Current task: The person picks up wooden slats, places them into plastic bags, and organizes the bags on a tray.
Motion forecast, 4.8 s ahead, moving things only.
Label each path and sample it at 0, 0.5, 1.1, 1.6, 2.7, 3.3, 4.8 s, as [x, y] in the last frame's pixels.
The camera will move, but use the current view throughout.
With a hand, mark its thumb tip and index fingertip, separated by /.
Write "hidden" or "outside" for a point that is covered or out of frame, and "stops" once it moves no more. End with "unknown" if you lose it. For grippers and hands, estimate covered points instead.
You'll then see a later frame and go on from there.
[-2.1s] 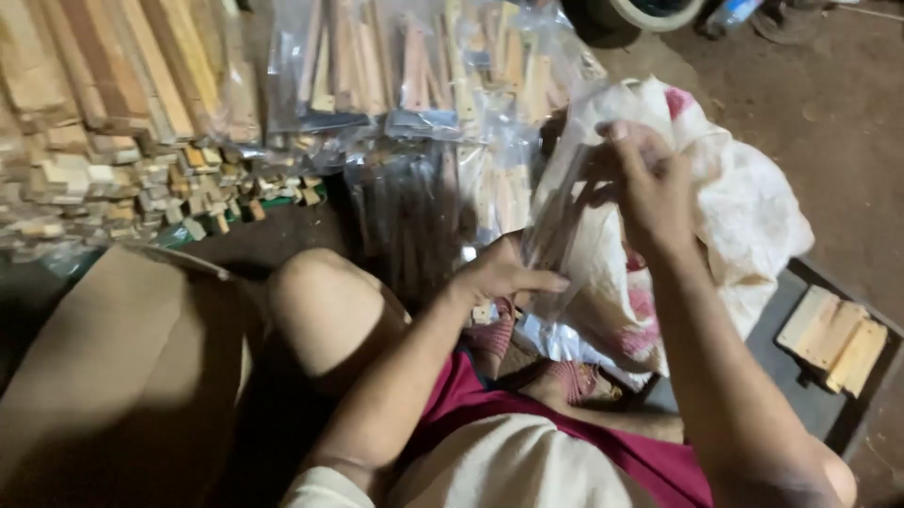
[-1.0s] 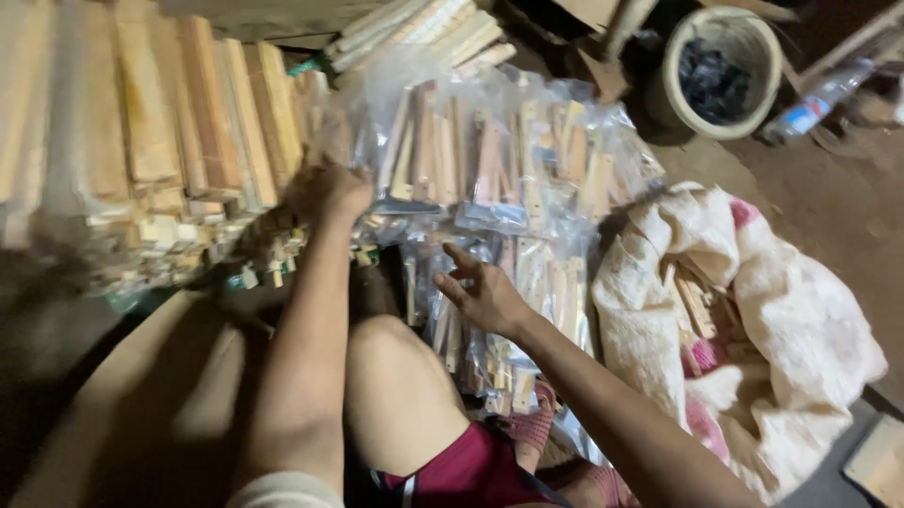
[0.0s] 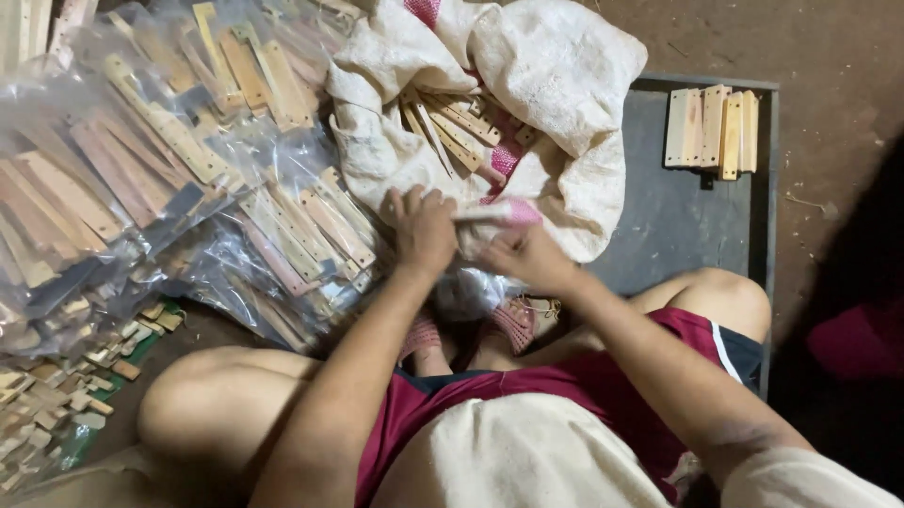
clear plastic bag: hidden [467, 282] [524, 252] [489, 211] [523, 170] [516, 146] [640, 136]
left hand: [449, 231]/[452, 208] [432, 174]/[435, 159] [453, 247]/[459, 201] [468, 202]/[450, 196] [522, 152]/[516, 137] [519, 153]/[499, 134] [631, 95]/[626, 100]
right hand: [481, 259]/[504, 276] [483, 270]/[488, 274] [511, 169]/[520, 214] [547, 148]/[552, 138] [539, 116]/[564, 159] [543, 130]/[562, 123] [671, 170]/[679, 165]

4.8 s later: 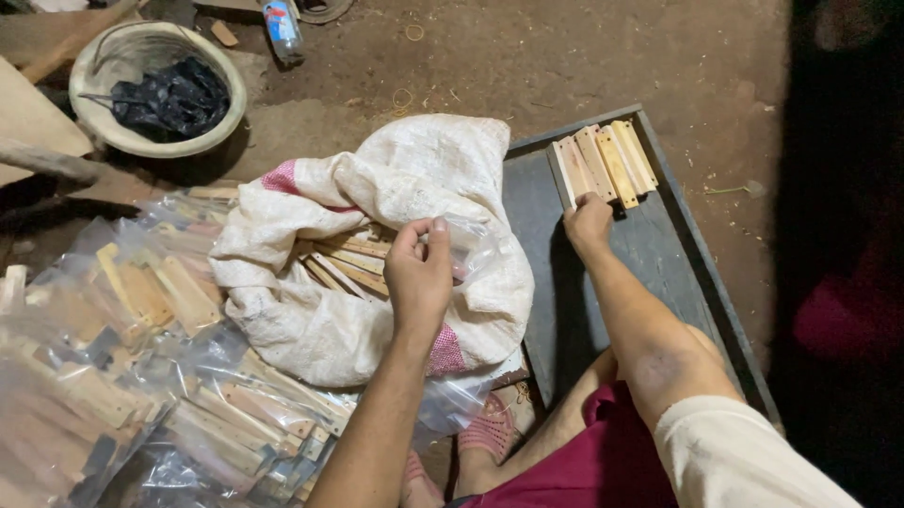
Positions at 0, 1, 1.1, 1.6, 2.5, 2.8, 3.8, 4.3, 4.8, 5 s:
clear plastic bag: [466, 254] [467, 247] [462, 257] [478, 245] [461, 256] [454, 266] [244, 329] [272, 344] [263, 335] [270, 344]
short wooden slat: [565, 178] [471, 233] [472, 235] [472, 247] hidden hidden hidden hidden hidden hidden
short wooden slat: hidden hidden [578, 193] [592, 158] [515, 240] [464, 253] hidden hidden hidden hidden
long yellowish wooden slat with holes: hidden hidden hidden hidden hidden hidden [337, 260] [262, 329] [255, 347] [254, 347]
left hand: [437, 227]/[442, 226] [444, 219]/[454, 226] [435, 227]/[445, 231] [459, 219]/[467, 224] [448, 222]/[455, 237] [445, 233]/[452, 246] [198, 316]/[228, 317] [221, 323]/[243, 323] [237, 330]/[256, 327] [232, 331]/[254, 327]
right hand: [572, 211]/[578, 203] [491, 212]/[497, 216] [548, 136]/[551, 140] [574, 202]/[588, 201] [560, 233]/[555, 211] [466, 271]/[465, 260] [353, 247]/[363, 244] [263, 279]/[292, 275] [252, 360]/[276, 357] [262, 333]/[276, 323]

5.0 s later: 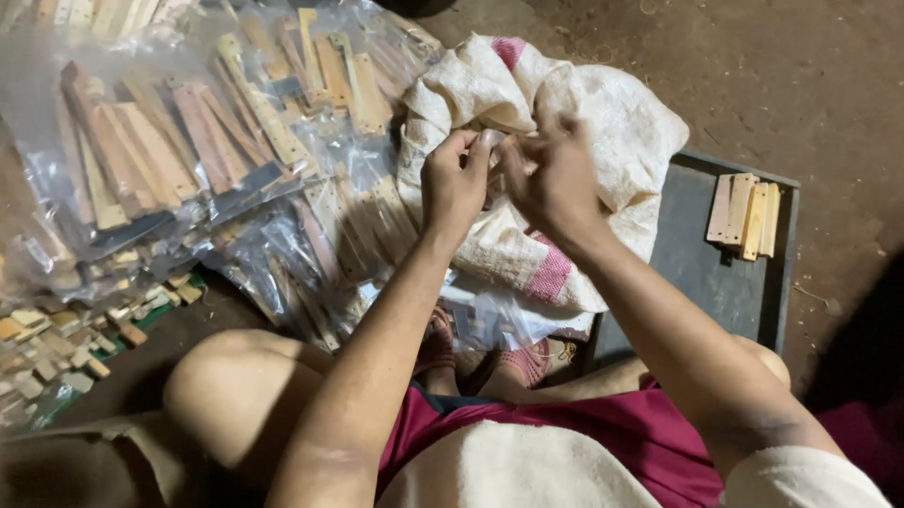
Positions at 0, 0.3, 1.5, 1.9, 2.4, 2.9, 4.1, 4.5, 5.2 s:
clear plastic bag: [497, 167] [486, 160] [486, 169] [491, 166] [482, 171] [495, 171] [544, 141] [622, 85] [574, 153]
long yellowish wooden slat with holes: [496, 158] [487, 159] [487, 167] [489, 168] [492, 175] [495, 183] hidden [615, 120] [566, 165]
long reddish wooden slat with holes: hidden hidden [528, 165] [572, 157] [568, 144] [520, 161] hidden [593, 93] [539, 159]
left hand: [484, 133]/[491, 144] [468, 122]/[480, 134] [473, 142]/[473, 145] [478, 139]/[481, 144] [466, 149]/[467, 137] [486, 142]/[493, 149] [500, 208]/[495, 110] [546, 196]/[548, 174] [599, 222]/[568, 149]
right hand: [504, 152]/[508, 154] [549, 100]/[543, 123] [538, 200]/[545, 184] [603, 157]/[608, 163] [663, 117]/[657, 120] [549, 134]/[545, 135] [573, 83]/[553, 78] outside [602, 51]/[605, 58]

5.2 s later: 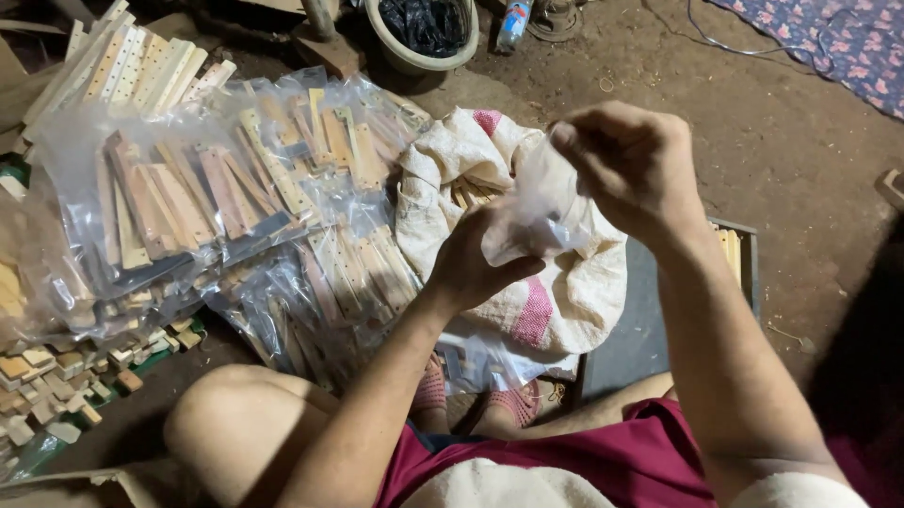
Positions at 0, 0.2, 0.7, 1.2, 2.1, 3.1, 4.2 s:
white woven sack with pink stripe: [514, 233] [514, 233] [514, 233] [514, 233] [514, 233] [534, 214] [529, 216]
clear plastic bag: [540, 209] [529, 206] [483, 240] [454, 242] [166, 188] [203, 189] [203, 189]
clear plastic bag: hidden hidden hidden hidden hidden [502, 346] [568, 282]
long yellowish wooden slat with holes: [534, 219] [524, 229] [498, 253] [470, 272] hidden hidden hidden
long reddish wooden slat with holes: [512, 214] [500, 229] [472, 264] [441, 258] hidden hidden hidden
left hand: [565, 267]/[537, 206] [536, 236]/[532, 207] [449, 150]/[459, 149] [401, 145]/[402, 159] [222, 196]/[220, 199] [525, 242]/[522, 240] [569, 286]/[575, 267]
right hand: [552, 131]/[555, 136] [536, 137]/[532, 143] [481, 294]/[491, 272] [463, 300]/[473, 290] [232, 237]/[222, 209] [514, 345]/[539, 327] [669, 218]/[617, 254]

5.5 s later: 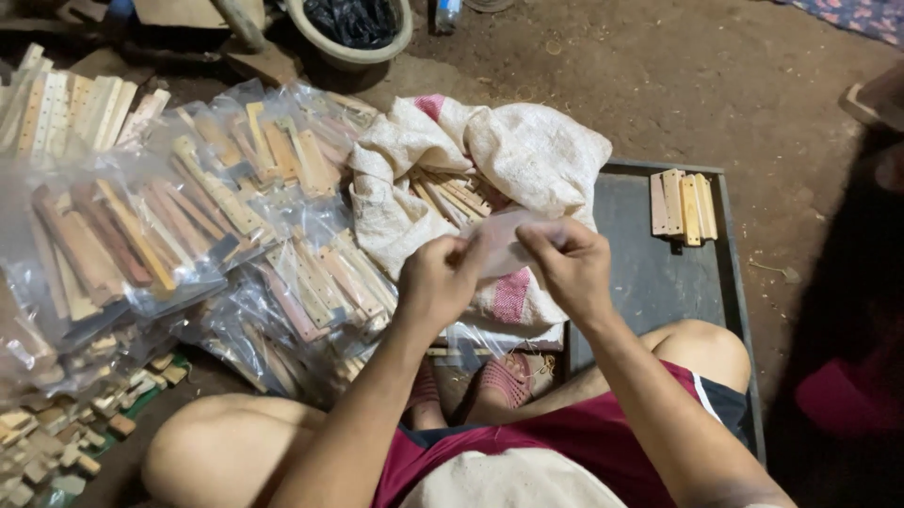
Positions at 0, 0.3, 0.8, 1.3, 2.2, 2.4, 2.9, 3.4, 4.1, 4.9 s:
clear plastic bag: [501, 251] [511, 250] [553, 237] [562, 198] [627, 212] [633, 216] [647, 208] [622, 216] [621, 210] [598, 241]
short wooden slat: hidden hidden hidden [720, 193] [726, 195] [745, 204] [641, 227] [613, 224] [614, 218] hidden
short wooden slat: hidden hidden hidden hidden hidden hidden [735, 186] [682, 203] [697, 190] [638, 232]
left hand: [496, 243]/[481, 262] [500, 227]/[501, 253] [547, 213]/[530, 227] [547, 170]/[547, 170] [638, 187]/[633, 173] [638, 189]/[634, 181] [656, 183]/[656, 180] [623, 187]/[623, 186] [623, 182]/[621, 181] [607, 202]/[611, 204]
right hand: [511, 230]/[519, 234] [505, 245]/[523, 250] [593, 194]/[588, 208] [637, 162]/[620, 184] [764, 204]/[760, 211] [833, 199]/[825, 204] [639, 230]/[636, 240] [676, 239]/[690, 237] [713, 212]/[716, 213] [631, 228]/[645, 227]

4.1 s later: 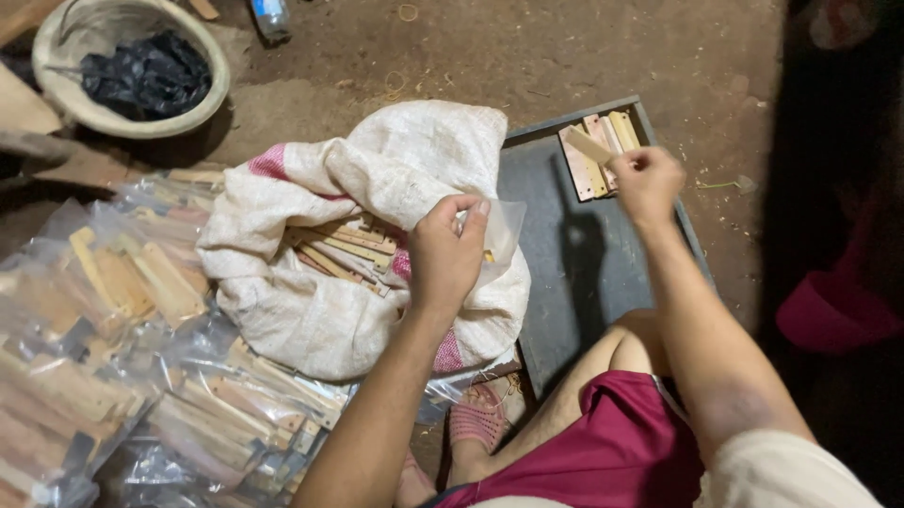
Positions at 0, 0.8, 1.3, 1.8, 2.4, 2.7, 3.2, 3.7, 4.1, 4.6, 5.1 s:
clear plastic bag: [494, 240] [477, 293] [404, 306] [226, 337] [222, 339] [246, 347] [255, 356] [231, 366] [219, 367] [216, 364] [241, 358]
short wooden slat: [489, 255] hidden hidden hidden [196, 365] hidden hidden hidden [194, 396] [194, 383] [223, 386]
short wooden slat: [593, 148] [490, 321] hidden hidden hidden hidden hidden hidden hidden hidden hidden
long wooden slat with holes: hidden hidden hidden [357, 251] [347, 253] [347, 260] [205, 358] [241, 318] hidden hidden hidden
long pale wooden slat: hidden hidden hidden hidden hidden hidden hidden hidden [315, 256] [348, 245] [317, 234]
left hand: [484, 208]/[484, 203] [470, 247]/[476, 245] [381, 294]/[386, 281] [194, 329]/[203, 318] [185, 332]/[194, 322] [213, 335]/[223, 331] [210, 349]/[216, 339] [191, 348]/[213, 337] [164, 356]/[184, 342] [162, 348]/[187, 336] [200, 345]/[210, 338]
right hand: [622, 160]/[625, 161] [497, 288]/[518, 271] [429, 267]/[424, 248] [373, 261]/[375, 253] [368, 255]/[367, 243] [438, 207]/[441, 235] [228, 294]/[271, 294] [255, 357]/[269, 357] [330, 245]/[345, 248] [390, 273]/[384, 251] [418, 204]/[422, 225]

